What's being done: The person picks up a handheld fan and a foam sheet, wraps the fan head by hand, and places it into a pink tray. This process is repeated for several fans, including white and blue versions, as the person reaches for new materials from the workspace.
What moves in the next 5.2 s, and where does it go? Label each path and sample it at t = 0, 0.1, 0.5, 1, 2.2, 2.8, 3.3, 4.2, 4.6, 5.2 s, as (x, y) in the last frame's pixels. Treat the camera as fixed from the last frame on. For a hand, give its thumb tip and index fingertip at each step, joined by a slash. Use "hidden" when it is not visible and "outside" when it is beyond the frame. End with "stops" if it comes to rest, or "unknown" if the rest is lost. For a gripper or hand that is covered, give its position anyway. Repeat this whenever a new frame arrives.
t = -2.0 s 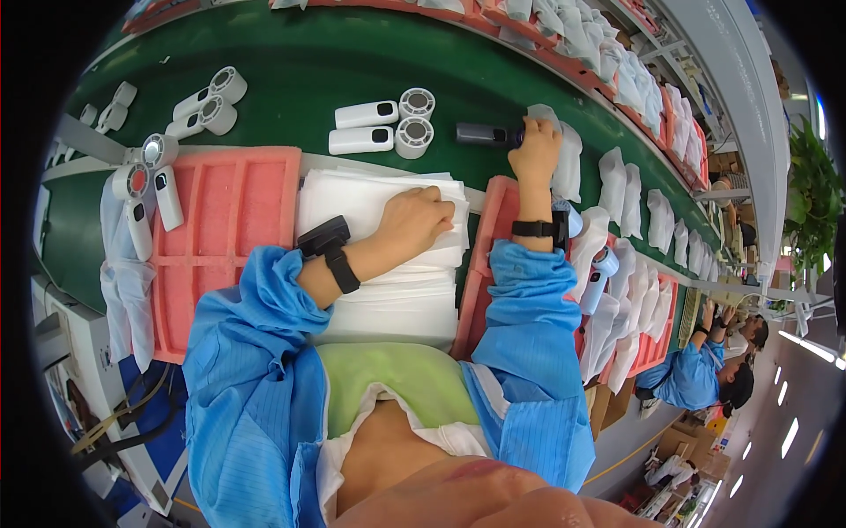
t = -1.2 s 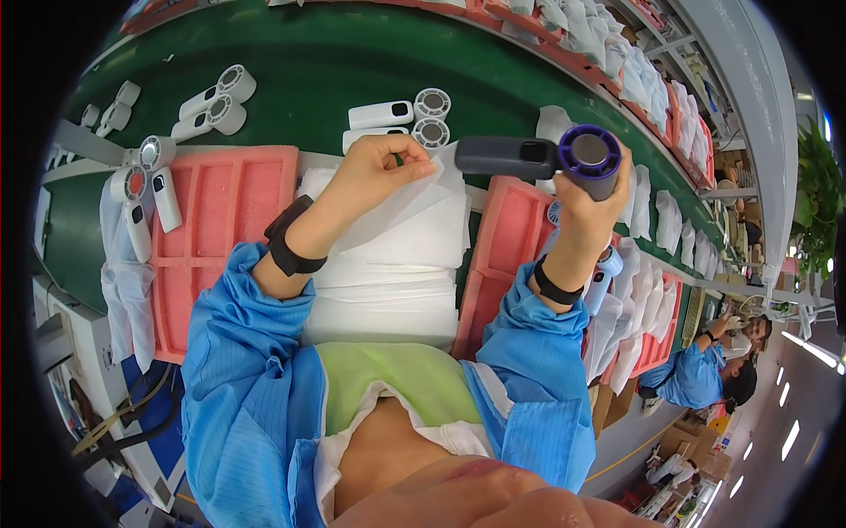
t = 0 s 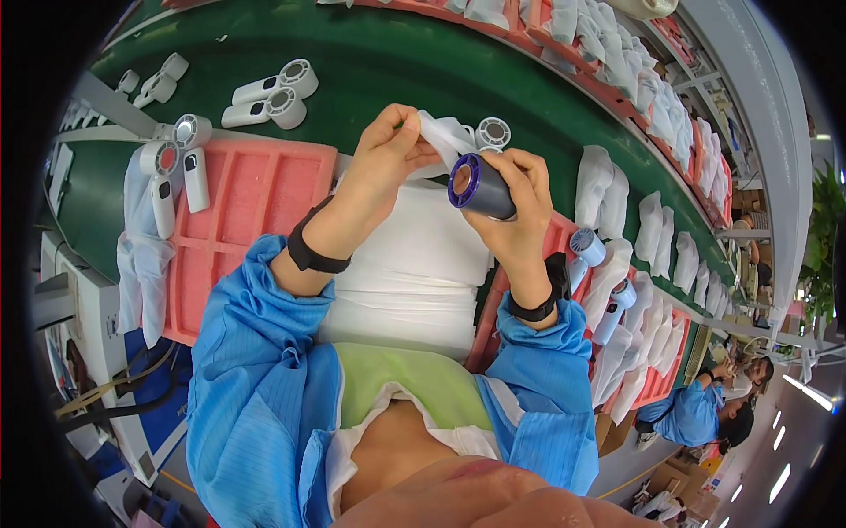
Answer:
dark purple handheld fan: (481, 183) (483, 182) (467, 179) (450, 170) (465, 150) (486, 189) hidden hidden hidden hidden
white handheld fan: (419, 148) (419, 148) (419, 148) (419, 148) (419, 148) (419, 148) (419, 148) (441, 156) (523, 157) (504, 178)
white foam sleeve: (444, 137) (445, 140) (455, 154) (450, 170) (462, 150) (490, 190) hidden hidden hidden hidden
white foam sleeve: hidden hidden hidden hidden hidden hidden (423, 213) (405, 209) (409, 207) (439, 143)
left hand: (417, 113)/(427, 120) (420, 111)/(432, 118) (454, 200)/(482, 185) (449, 180)/(476, 136) (434, 181)/(405, 152) (444, 175)/(434, 169) (462, 242)/(459, 228) (463, 234)/(457, 222) (465, 232)/(455, 221) (416, 124)/(423, 129)
right hand: (468, 197)/(486, 155) (468, 195)/(487, 152) (453, 198)/(472, 143) (430, 202)/(477, 132) (488, 197)/(509, 167) (466, 236)/(504, 203) (559, 345)/(576, 343) (461, 168)/(481, 147) (527, 168)/(555, 139) (504, 218)/(540, 159)

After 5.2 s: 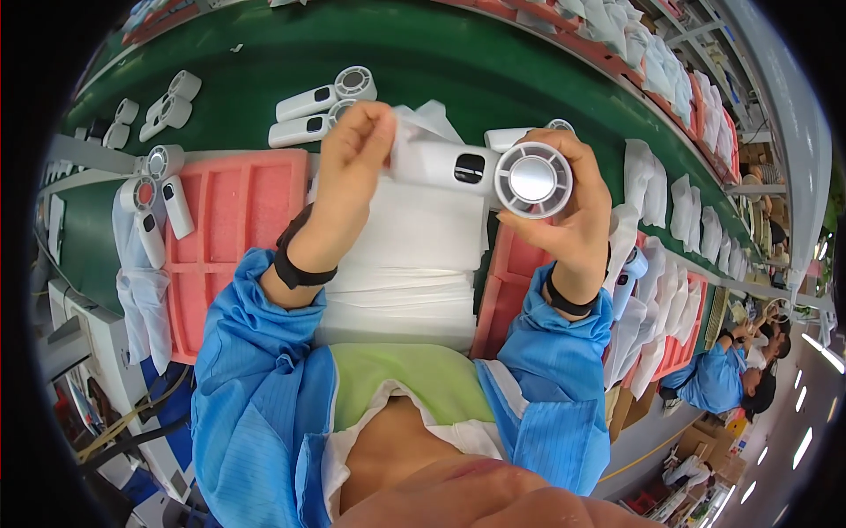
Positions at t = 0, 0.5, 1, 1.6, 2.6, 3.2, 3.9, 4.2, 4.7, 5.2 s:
white handheld fan: (492, 173) (474, 156) (453, 156) (469, 140) (513, 130) stops
white handheld fan: (526, 137) (526, 137) (526, 137) (526, 137) (566, 152) (595, 128) (416, 149) (421, 154) (419, 134) (427, 134)
white foam sleeve: (420, 136) (401, 93) (434, 142) (467, 134) (513, 130) stops
white foam sleeve: hidden hidden hidden hidden (400, 199) (421, 207) (386, 116) (406, 135) (415, 130) (423, 131)
left hand: (391, 119)/(400, 123) (398, 121)/(395, 104) (454, 207)/(470, 186) (419, 156)/(398, 100) (459, 226)/(451, 213) (443, 182)/(439, 178) (358, 112)/(367, 105) (395, 166)/(412, 137) (428, 160)/(434, 106) (423, 162)/(406, 125)
right hand: (501, 212)/(533, 142) (468, 200)/(517, 135) (439, 174)/(462, 115) (442, 190)/(444, 149) (539, 124)/(548, 116) (605, 143)/(630, 120) (406, 177)/(414, 111) (409, 178)/(418, 113) (424, 177)/(458, 100) (426, 166)/(441, 129)

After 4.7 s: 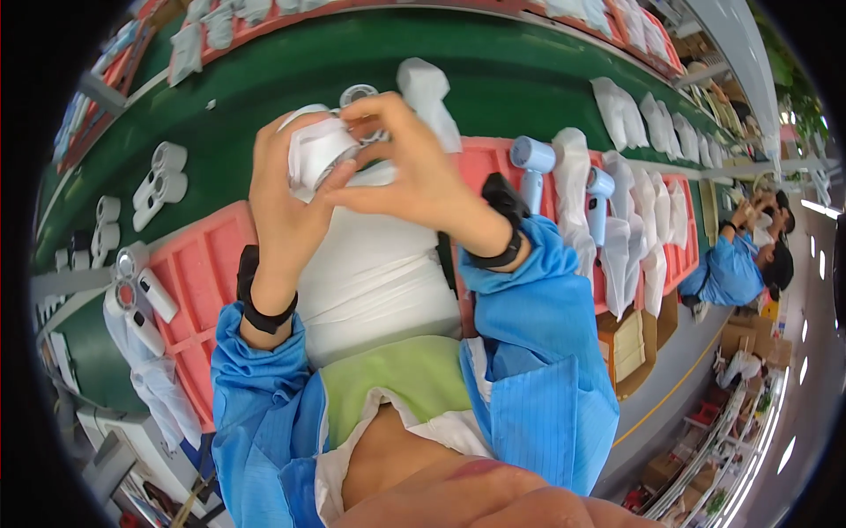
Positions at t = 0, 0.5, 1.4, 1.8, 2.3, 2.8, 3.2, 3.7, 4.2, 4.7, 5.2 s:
white handheld fan: (319, 152) (310, 154) (398, 116) stops
white handheld fan: hidden hidden (366, 147) (414, 102) (281, 194) (262, 169) (106, 307) (90, 295) (253, 137) (288, 127) (288, 127)
white handheld fan: (350, 104) (350, 104) (350, 104) (350, 104) (350, 104) (350, 104) (350, 104) (350, 104) (350, 104) (390, 105) (367, 151)
white foam sleeve: (316, 149) (306, 152) (398, 116) stops
white foam sleeve: hidden hidden (324, 227) (332, 233) (142, 249) (105, 270) (77, 332) hidden (240, 144) (288, 127) (288, 127)
white foam sleeve: hidden hidden hidden hidden hidden hidden hidden hidden hidden (310, 226) (251, 236)
left hand: (346, 168)/(328, 118) (335, 174)/(303, 149) (415, 217)/(404, 208) (391, 192)/(386, 190) (308, 147)/(307, 143) (367, 196)/(370, 157) (332, 187)/(304, 125) (309, 159)/(294, 148) (374, 181)/(360, 172) (409, 210)/(398, 202) (346, 166)/(342, 169)
right hand: (348, 186)/(349, 102) (354, 172)/(352, 133) (419, 135)/(414, 109) (442, 109)/(448, 69) (356, 202)/(338, 127) (364, 153)/(357, 84) (344, 187)/(335, 117) (346, 160)/(347, 128) (350, 132)/(349, 110) (447, 98)/(457, 72) (447, 144)/(449, 72)

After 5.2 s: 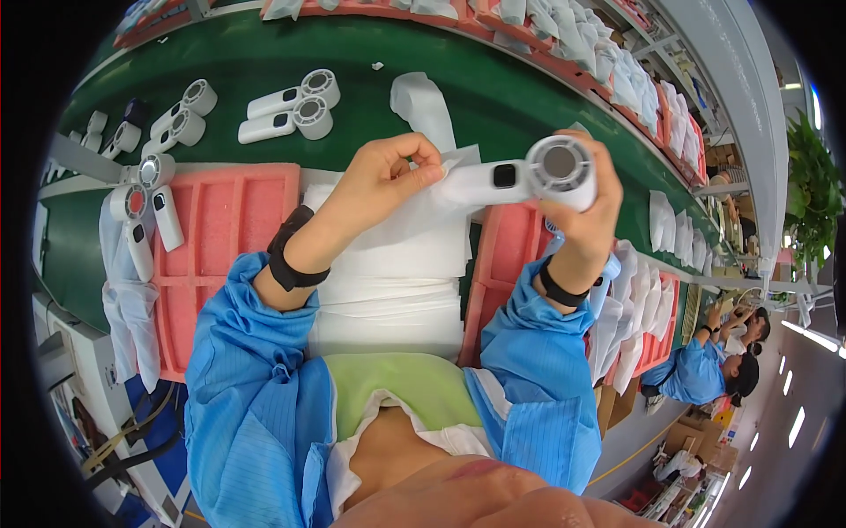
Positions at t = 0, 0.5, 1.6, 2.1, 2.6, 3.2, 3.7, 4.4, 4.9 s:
white handheld fan: (522, 178) (409, 167) (407, 127) (533, 113) (571, 158) stops
white handheld fan: (287, 123) (287, 123) (287, 123) (287, 123) (301, 131) (541, 162) (341, 161) (284, 115) (374, 111)
white foam sleeve: (430, 198) (401, 154) (409, 128) (533, 112) (571, 158) stops
white foam sleeve: hidden hidden hidden hidden (364, 214) (404, 219) (392, 130) (386, 113) (409, 121)
left hand: (438, 176)/(430, 177) (416, 159)/(418, 151) (432, 171)/(418, 145) (452, 198)/(440, 183) (445, 240)/(442, 225) (435, 189)/(431, 183) (404, 137)/(413, 138) (424, 170)/(433, 116) (413, 151)/(407, 131)
right hand: (540, 194)/(561, 138) (424, 189)/(429, 123) (433, 173)/(441, 147) (516, 140)/(524, 133) (362, 149)/(367, 108) (565, 192)/(581, 142) (424, 202)/(430, 120) (424, 174)/(449, 119) (424, 171)/(436, 141)

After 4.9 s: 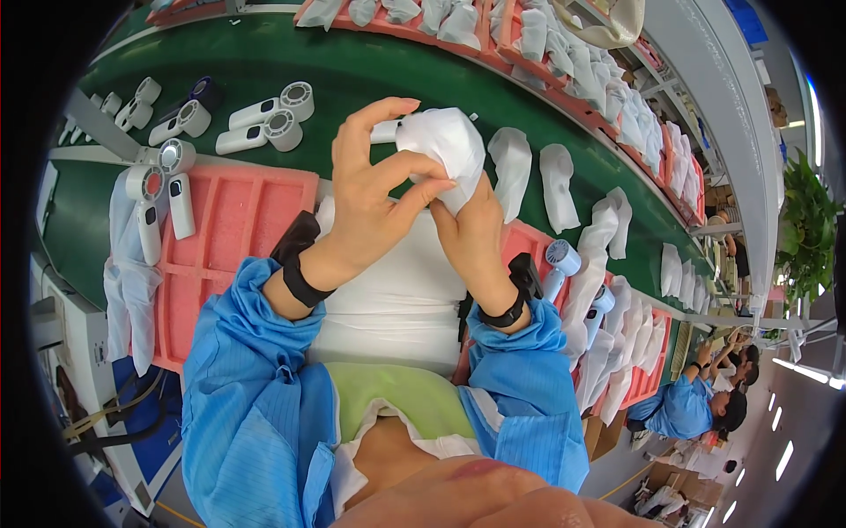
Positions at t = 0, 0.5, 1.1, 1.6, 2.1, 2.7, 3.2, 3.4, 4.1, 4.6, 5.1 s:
white handheld fan: (444, 154) (481, 135) (458, 143) (461, 178) (497, 142) (549, 196) stops
white handheld fan: (391, 131) (391, 131) (391, 131) (391, 131) (391, 131) (515, 163) (465, 188) (455, 186) (482, 166) (460, 153) (460, 145)
white foam sleeve: (444, 154) (481, 135) (458, 142) (458, 180) (497, 142) (549, 196) stops
white foam sleeve: hidden hidden hidden hidden (387, 232) (413, 232) (418, 171) (413, 157) (474, 161) (458, 153) (452, 143)
left hand: (436, 179)/(433, 159) (421, 141)/(406, 122) (421, 149)/(406, 136) (405, 134)/(399, 130) (455, 261)/(445, 248) (447, 212)/(440, 210) (420, 140)/(425, 141) (409, 132)/(417, 133) (449, 200)/(463, 166) (433, 161)/(426, 123) (425, 146)/(416, 131)
right hand: (440, 197)/(454, 170) (461, 188)/(473, 163) (454, 191)/(475, 164) (469, 201)/(458, 181) (483, 151)/(507, 135) (535, 181)/(551, 147) (465, 209)/(477, 162) (458, 210)/(463, 154) (452, 184)/(491, 143) (433, 207)/(441, 163) (445, 195)/(456, 169)

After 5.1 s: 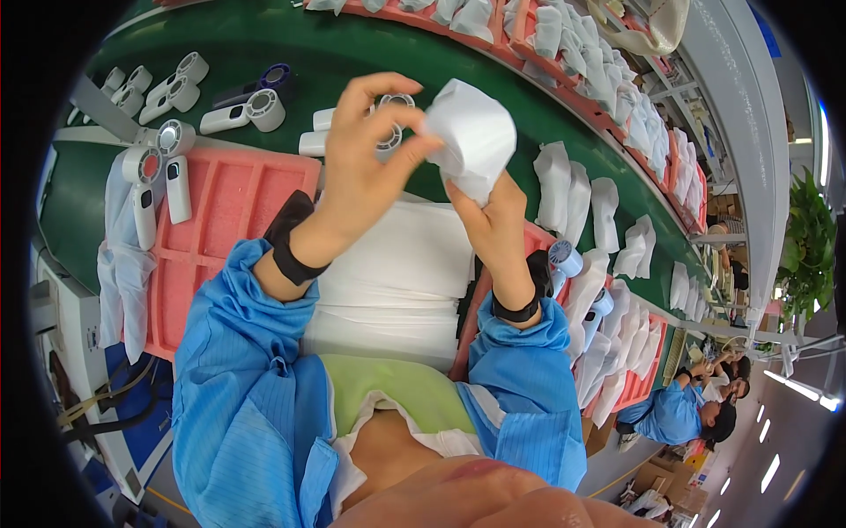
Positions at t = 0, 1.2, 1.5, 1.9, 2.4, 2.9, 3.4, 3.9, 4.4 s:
white handheld fan: (472, 139) (463, 163) (467, 173) (457, 167) (516, 143) (539, 164) stops
white handheld fan: (325, 144) (325, 144) (325, 144) (325, 144) (325, 144) (386, 165) (594, 210) (625, 277) (572, 240)
white foam sleeve: (472, 139) (449, 160) (450, 171) (434, 164) (516, 143) (539, 164) stops
white foam sleeve: hidden hidden hidden hidden hidden (387, 226) (409, 229) (457, 171) (466, 166)
left hand: (432, 138)/(424, 122) (453, 175)/(460, 138) (447, 175)/(462, 146) (450, 178)/(464, 142) (463, 214)/(471, 196) (452, 270)/(450, 249) (454, 241)/(447, 236) (447, 161)/(452, 167) (462, 225)/(485, 203)
right hand: (450, 189)/(462, 162) (448, 189)/(457, 164) (446, 191)/(453, 169) (443, 193)/(447, 172) (510, 166)/(529, 158) (420, 182)/(431, 151) (584, 230)/(607, 197) (471, 226)/(494, 165) (464, 194)/(504, 146)

